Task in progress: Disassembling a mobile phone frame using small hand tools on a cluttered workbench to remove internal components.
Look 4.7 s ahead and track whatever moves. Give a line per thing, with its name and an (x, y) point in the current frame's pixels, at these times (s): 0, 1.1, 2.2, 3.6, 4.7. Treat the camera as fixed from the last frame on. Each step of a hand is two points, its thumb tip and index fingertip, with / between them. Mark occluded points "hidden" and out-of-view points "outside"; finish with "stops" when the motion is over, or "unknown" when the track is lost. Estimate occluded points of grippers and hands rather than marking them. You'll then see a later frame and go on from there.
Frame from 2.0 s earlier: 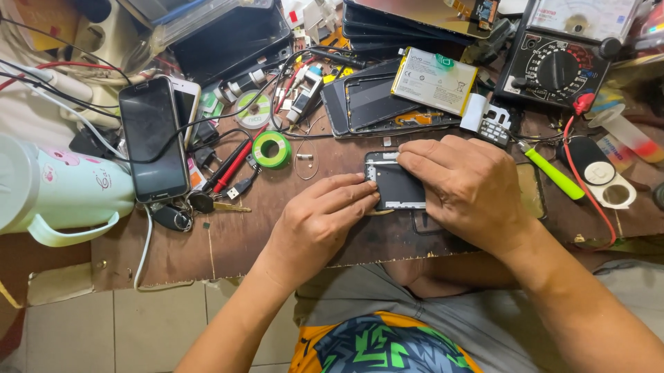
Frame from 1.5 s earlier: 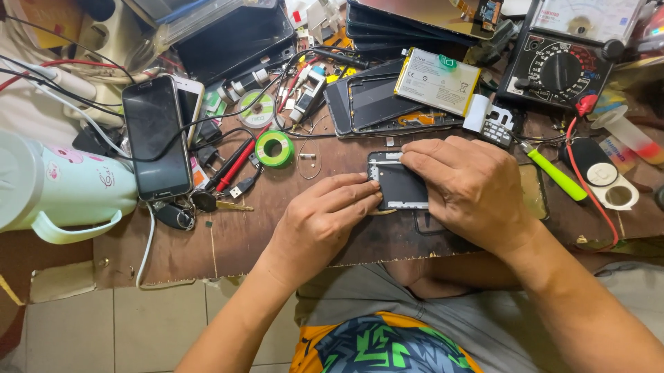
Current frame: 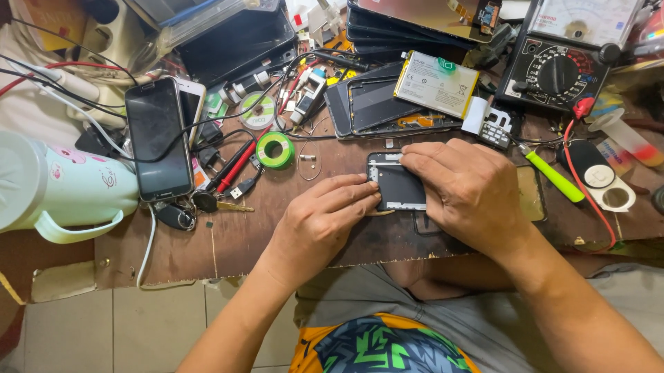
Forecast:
black and silver phone frame: (416, 184) (416, 184) (415, 184) (428, 180) (437, 162)
metal tweezers: (394, 164) (395, 162) (392, 162) (459, 175) (494, 160)
left hand: (366, 205)/(379, 201) (367, 205)/(379, 200) (368, 204)/(377, 200) (369, 204)/(377, 199) (342, 192)/(329, 149)
right hand: (420, 168)/(402, 159) (425, 170)/(403, 159) (432, 170)/(401, 158) (451, 210)/(457, 163) (496, 141)/(485, 146)

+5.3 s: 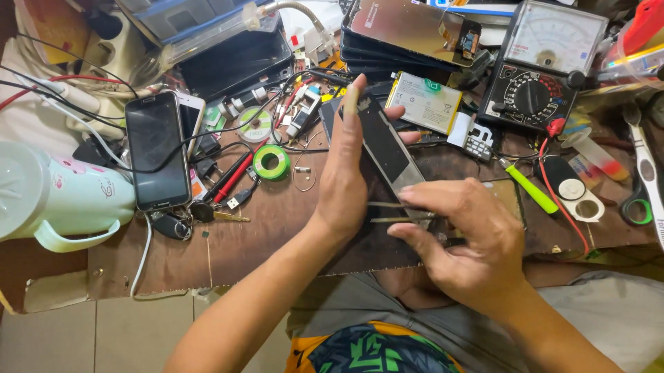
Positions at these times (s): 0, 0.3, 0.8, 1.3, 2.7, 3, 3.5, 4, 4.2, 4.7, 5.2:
black and silver phone frame: (394, 161) (391, 152) (395, 140) (396, 148) (396, 159) stops
metal tweezers: (413, 212) (462, 147) (505, 52) (543, 64) (481, 96) (479, 97) (481, 100) (480, 102) (475, 100) (466, 108) (474, 105)
left hand: (346, 115)/(361, 82) (352, 76)/(408, 69) (364, 61)/(424, 51) (360, 72)/(423, 63) (360, 82)/(419, 76) (360, 82)/(418, 75) (359, 84)/(415, 75) (357, 83)/(414, 73) stops
right hand: (400, 223)/(405, 201) (464, 158)/(464, 141) (508, 60)/(501, 38) (505, 65)/(504, 55) (441, 89)/(442, 78) (440, 88)/(440, 76) (440, 84)/(437, 75) (440, 87)/(440, 78) (436, 90)/(434, 82) (434, 94)/(425, 89) (434, 87)/(433, 84)

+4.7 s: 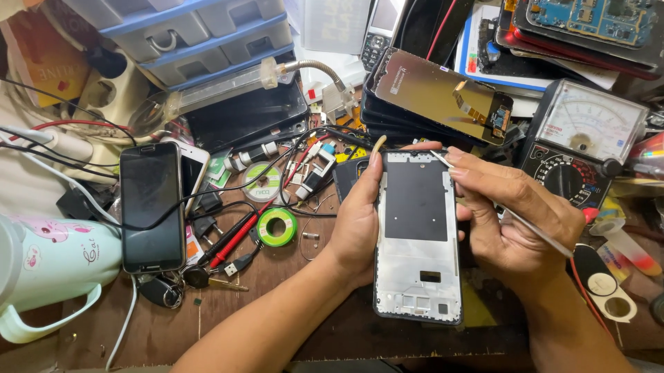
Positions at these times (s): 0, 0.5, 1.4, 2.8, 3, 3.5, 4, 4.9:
metal tweezers: (504, 206) (516, 207) (493, 223) (517, 203) (516, 204) (508, 206) (524, 209) (548, 192)
left hand: (379, 150)/(439, 147) (378, 153)/(437, 148) (377, 156)/(431, 147) (376, 155)/(437, 150) (376, 156)/(436, 149) (377, 158)/(431, 150) (393, 170)/(440, 153) (372, 153)/(431, 146)
right hand: (467, 181)/(459, 177) (470, 179)/(468, 174) (461, 196)/(457, 176) (475, 175)/(478, 172) (474, 177)/(474, 170) (467, 176)/(462, 173) (485, 179)/(483, 178) (494, 172)/(495, 170)

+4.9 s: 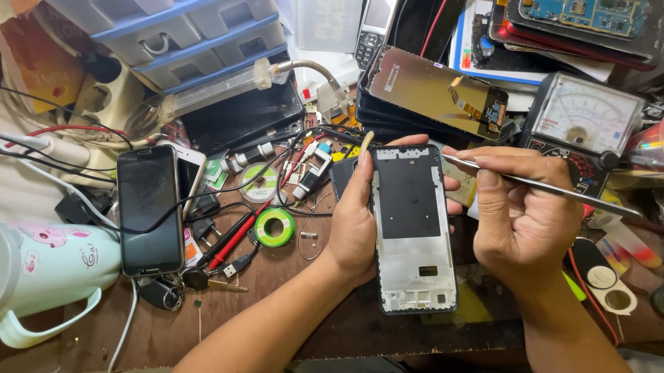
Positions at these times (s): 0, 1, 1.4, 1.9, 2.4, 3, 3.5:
black and silver phone frame: (413, 228) (414, 229) (413, 229) (415, 226) (410, 226) (412, 234) (419, 255)
metal tweezers: (542, 185) (556, 182) (556, 185) (560, 181) (552, 181) (554, 181) (525, 190)
left hand: (366, 151)/(425, 142) (369, 152)/(430, 142) (371, 152)/(429, 142) (384, 154)/(440, 142) (366, 147)/(427, 136) (364, 147)/(434, 142) (384, 162)/(463, 175)
right hand: (487, 167)/(489, 164) (502, 169)/(501, 162) (503, 170)/(505, 165) (494, 180)/(484, 180) (510, 177)/(511, 168) (514, 174)/(523, 160) (471, 178)/(470, 175)

